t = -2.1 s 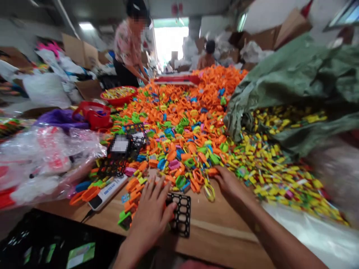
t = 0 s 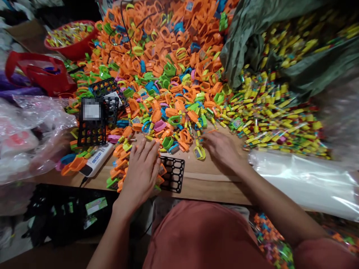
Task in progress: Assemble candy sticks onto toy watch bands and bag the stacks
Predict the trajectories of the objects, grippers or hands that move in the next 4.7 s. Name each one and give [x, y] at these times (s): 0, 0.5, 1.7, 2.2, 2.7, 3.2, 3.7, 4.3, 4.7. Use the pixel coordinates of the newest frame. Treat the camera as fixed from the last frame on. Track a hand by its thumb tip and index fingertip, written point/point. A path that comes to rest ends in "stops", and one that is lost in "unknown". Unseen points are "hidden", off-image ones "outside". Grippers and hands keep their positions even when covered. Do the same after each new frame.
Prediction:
orange toy watch with candy stick: [206, 137] [204, 138] [167, 159] hidden hidden hidden hidden hidden hidden
yellow toy watch with candy stick: [200, 152] [200, 152] [200, 152] [200, 152] [176, 145] [166, 155] hidden hidden hidden
left hand: [160, 159]/[160, 144] [158, 160]/[160, 144] [157, 161]/[159, 144] [165, 158]/[167, 158] [165, 160]/[166, 159] [167, 162]/[168, 143] [153, 152]/[157, 144] [158, 156]/[158, 139] [159, 155]/[159, 140]
right hand: [209, 143]/[201, 139] [212, 151]/[212, 142] [174, 167]/[164, 166] [192, 145]/[185, 147] [171, 157]/[172, 154] [173, 165]/[162, 163] [199, 126]/[198, 126] unknown

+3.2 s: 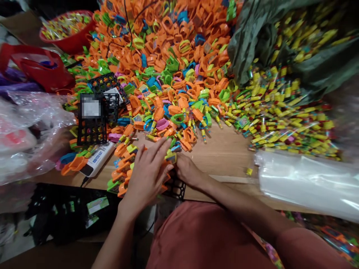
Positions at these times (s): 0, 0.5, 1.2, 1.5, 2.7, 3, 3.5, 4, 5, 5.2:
orange toy watch with candy stick: hidden hidden hidden hidden [189, 144] [189, 144] [189, 144] [189, 144] [189, 144] [189, 151]
left hand: [171, 163]/[172, 144] [156, 152]/[160, 144] [161, 157]/[161, 139] [162, 155]/[162, 139] [162, 161]/[160, 140] [155, 158]/[158, 139] [165, 157]/[161, 137] [161, 159]/[160, 142] [164, 154]/[159, 138] [162, 156]/[162, 141]
right hand: [176, 165]/[165, 163] [203, 125]/[203, 125] unknown

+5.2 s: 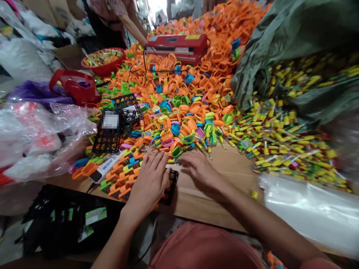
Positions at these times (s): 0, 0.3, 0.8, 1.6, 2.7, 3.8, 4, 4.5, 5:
orange toy watch with candy stick: [196, 165] [195, 175] [180, 158] hidden hidden hidden hidden hidden hidden
blue toy watch with candy stick: [183, 162] [183, 162] [183, 162] [183, 162] [183, 162] [183, 162] [187, 173] [167, 194] [169, 197]
left hand: [169, 169]/[170, 155] [168, 174]/[169, 158] [160, 171]/[166, 155] [168, 168]/[166, 154] [166, 168]/[168, 154] [165, 161]/[171, 152] [167, 166]/[171, 153] [168, 173]/[171, 158] [172, 175]/[173, 159]
right hand: [183, 166]/[177, 165] [199, 166]/[189, 167] [185, 170]/[180, 169] [169, 183]/[159, 180] unknown

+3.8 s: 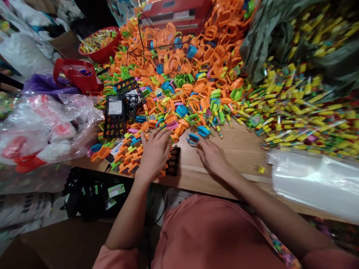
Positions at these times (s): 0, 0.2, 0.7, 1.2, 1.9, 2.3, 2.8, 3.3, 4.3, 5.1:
blue toy watch with candy stick: [193, 139] [190, 148] [172, 168] [174, 170] [173, 168] [173, 168] hidden hidden hidden hidden
green toy watch with candy stick: [192, 120] [192, 120] [192, 120] [192, 120] [194, 138] [180, 158] [177, 168] [172, 165] [172, 165] hidden
orange toy watch with candy stick: hidden hidden hidden hidden hidden hidden hidden hidden [213, 114] [179, 157]
left hand: [169, 140]/[175, 132] [171, 144]/[175, 133] [173, 151]/[175, 138] [177, 153]/[177, 138] [171, 151]/[175, 136] [172, 152]/[176, 137] [172, 153]/[176, 140] [166, 155]/[167, 140] [169, 152]/[173, 135] [179, 160]/[176, 142]
right hand: [197, 150]/[195, 146] [191, 158]/[191, 155] [181, 172]/[173, 175] [182, 165]/[177, 165] [192, 149]/[191, 149] [183, 166]/[179, 169] [181, 162]/[175, 163] [186, 140]/[181, 138] [213, 130]/[212, 127] [181, 163]/[174, 164]

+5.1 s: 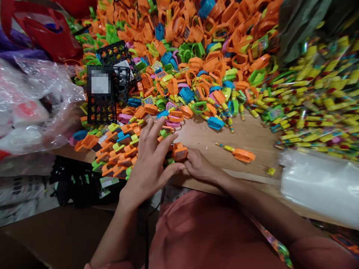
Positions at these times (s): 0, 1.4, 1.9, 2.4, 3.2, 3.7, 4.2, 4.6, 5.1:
orange toy watch with candy stick: [179, 152] [179, 164] [180, 164] hidden hidden hidden hidden hidden hidden
orange toy watch with candy stick: [243, 155] [253, 149] [198, 145] [180, 153] hidden hidden hidden hidden hidden
blue toy watch with candy stick: [215, 123] [215, 123] [215, 123] [215, 123] [199, 135] [186, 130] [176, 141] [181, 154] [260, 182]
left hand: [183, 161]/[179, 139] [184, 157]/[178, 156] [181, 158]/[181, 157] [183, 159]/[187, 139] [177, 153]/[179, 156] [176, 152]/[177, 138] [177, 151]/[175, 127] [190, 166]/[197, 152] [252, 193]/[282, 182]
right hand: [182, 161]/[174, 161] [229, 159]/[231, 156] [186, 152]/[179, 147] [179, 159]/[168, 156] [206, 131]/[196, 130] [185, 139]/[182, 140] [183, 151]/[174, 151] [191, 158]/[183, 158] [336, 180]/[349, 182]

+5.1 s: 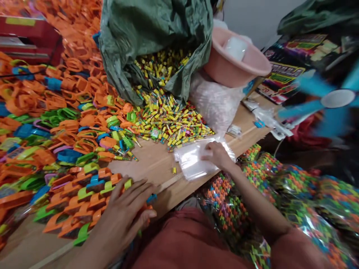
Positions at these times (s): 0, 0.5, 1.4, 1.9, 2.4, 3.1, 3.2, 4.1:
clear plastic bag: [202, 157] [197, 139] [111, 120] [84, 121] [65, 127] [0, 139] outside outside
left hand: [152, 210]/[160, 186] [152, 203]/[158, 185] [94, 140]/[95, 136] [54, 140]/[59, 150] [68, 184]/[40, 122] [35, 142]/[25, 129] [16, 141]/[20, 136] unknown
right hand: [203, 153]/[206, 151] [201, 121]/[201, 126] [95, 53]/[122, 85] [74, 56]/[102, 83] [69, 67]/[87, 79] outside [0, 123]/[11, 118] [31, 119]/[57, 130]

